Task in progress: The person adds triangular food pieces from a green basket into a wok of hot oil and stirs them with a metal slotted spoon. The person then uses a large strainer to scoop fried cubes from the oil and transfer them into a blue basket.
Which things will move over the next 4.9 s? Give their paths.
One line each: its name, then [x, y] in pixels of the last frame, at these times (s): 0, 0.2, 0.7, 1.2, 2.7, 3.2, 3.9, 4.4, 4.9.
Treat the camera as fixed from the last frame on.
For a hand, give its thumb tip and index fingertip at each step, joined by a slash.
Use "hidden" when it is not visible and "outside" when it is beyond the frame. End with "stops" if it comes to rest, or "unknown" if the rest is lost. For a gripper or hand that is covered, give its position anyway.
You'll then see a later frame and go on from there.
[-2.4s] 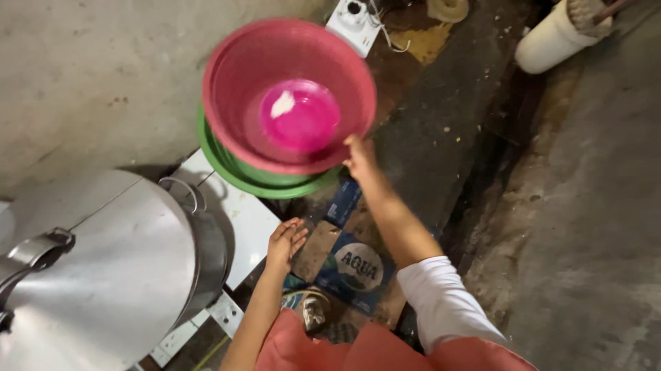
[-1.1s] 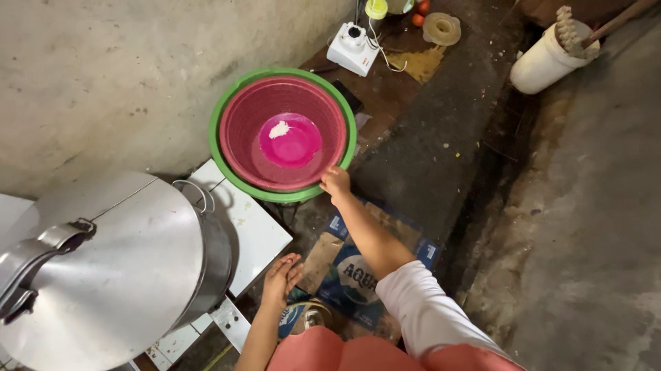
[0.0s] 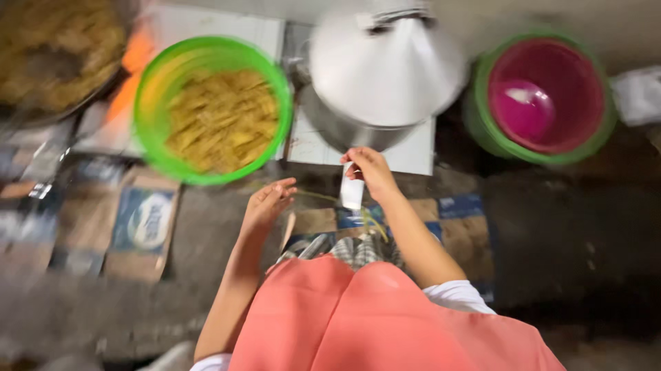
left hand: [278, 188]/[289, 193] [209, 229]/[222, 222] [163, 279]/[175, 283] [159, 287]/[159, 282] [49, 332]/[43, 330] outside outside outside outside
right hand: [353, 154]/[348, 161] [277, 177]/[276, 181] [217, 216]/[216, 216] [175, 202]/[174, 201] [49, 267]/[54, 266] outside/[4, 314] outside/[4, 353] [32, 357]/[37, 354] outside

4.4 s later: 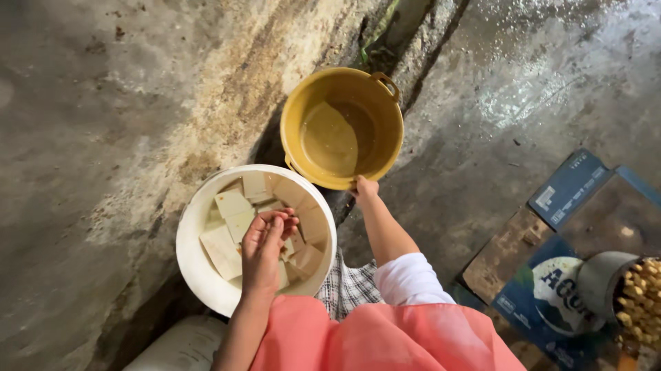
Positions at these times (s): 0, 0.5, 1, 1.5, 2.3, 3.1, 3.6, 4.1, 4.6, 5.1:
yellow plastic bucket: [342, 128] [489, 181] outside outside outside outside outside outside outside outside
left hand: [278, 218]/[284, 217] [356, 250]/[361, 238] outside/[603, 320] outside outside outside outside outside outside outside
right hand: [354, 170]/[355, 171] [482, 256]/[476, 258] outside outside outside outside outside outside outside outside

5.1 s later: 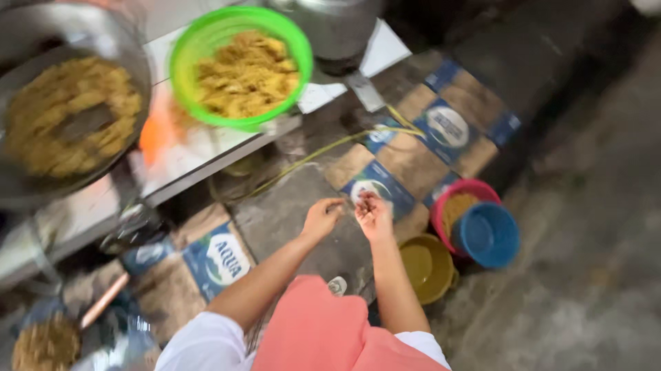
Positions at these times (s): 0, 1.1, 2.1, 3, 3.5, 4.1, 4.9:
metal slotted spoon: hidden [106, 128] [110, 65] [132, 103] [75, 134] [118, 105] [107, 67]
left hand: [339, 209]/[342, 203] [86, 272]/[94, 263] [132, 229]/[135, 223] [111, 254]/[116, 246] [118, 242]/[123, 234] [114, 246]/[119, 238] [121, 247]/[125, 239]
right hand: [371, 197]/[369, 191] [138, 190]/[130, 185] [160, 75]/[163, 74] [154, 122]/[159, 129] [132, 154]/[138, 151] [156, 115]/[167, 118] [148, 84]/[158, 88]

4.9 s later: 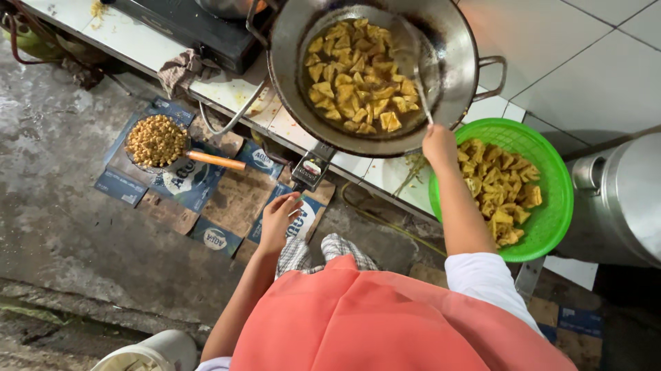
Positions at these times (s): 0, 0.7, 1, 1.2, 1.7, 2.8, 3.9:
metal slotted spoon: [414, 70] [395, 76] [362, 78] [349, 75] [347, 102] [393, 94] [372, 100]
left hand: [291, 199]/[297, 196] [284, 206]/[289, 202] [290, 199]/[296, 196] [292, 196]/[298, 193] [292, 195]/[298, 191] [312, 182]/[318, 179] [307, 126]/[314, 129]
right hand: [431, 127]/[430, 132] [406, 118]/[401, 128] [391, 136]/[389, 143] [381, 145]/[384, 151] [384, 157]/[386, 164] [416, 147]/[415, 152] [363, 167]/[362, 175]

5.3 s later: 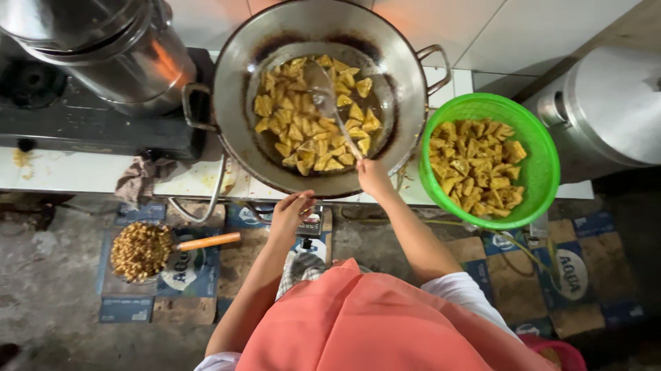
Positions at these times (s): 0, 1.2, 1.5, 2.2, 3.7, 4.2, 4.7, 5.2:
metal slotted spoon: [330, 106] [288, 115] [329, 106] [356, 88] [337, 127] [396, 114] [354, 135] [310, 114]
left hand: [303, 197]/[309, 194] [275, 181]/[282, 179] [272, 185]/[280, 183] [269, 191]/[276, 188] [294, 189]/[301, 187] [290, 187]/[298, 186] [286, 186]/[294, 185] [278, 185]/[288, 186]
right hand: [358, 161]/[360, 168] [326, 174]/[325, 178] [364, 161]/[364, 166] [381, 151]/[380, 154] [371, 190]/[371, 194] [403, 181]/[403, 188] [369, 191]/[362, 201] [345, 189]/[350, 195]

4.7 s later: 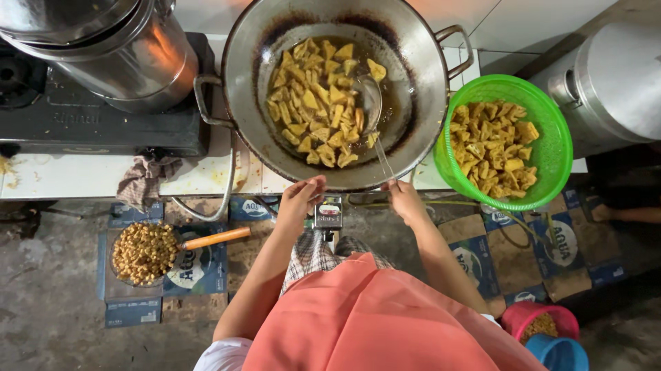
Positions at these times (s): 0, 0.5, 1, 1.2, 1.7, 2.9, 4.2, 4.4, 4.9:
metal slotted spoon: [373, 124] [331, 104] [363, 94] [409, 73] [375, 105] [316, 114] [332, 74] [329, 80] [333, 93]
left hand: [312, 182]/[319, 180] [304, 182]/[313, 182] [285, 188]/[298, 189] [282, 193]/[296, 192] [285, 201]/[298, 199] [291, 195]/[305, 195] [279, 184]/[291, 181] [278, 190]/[292, 188] [295, 204]/[308, 203]
right hand: [392, 180]/[383, 191] [371, 181]/[375, 187] [395, 154]/[393, 158] [422, 138]/[422, 143] [392, 148]/[385, 159] [369, 169]/[368, 174] [378, 139]/[382, 145] [374, 151]/[377, 156] [381, 171]/[378, 170]

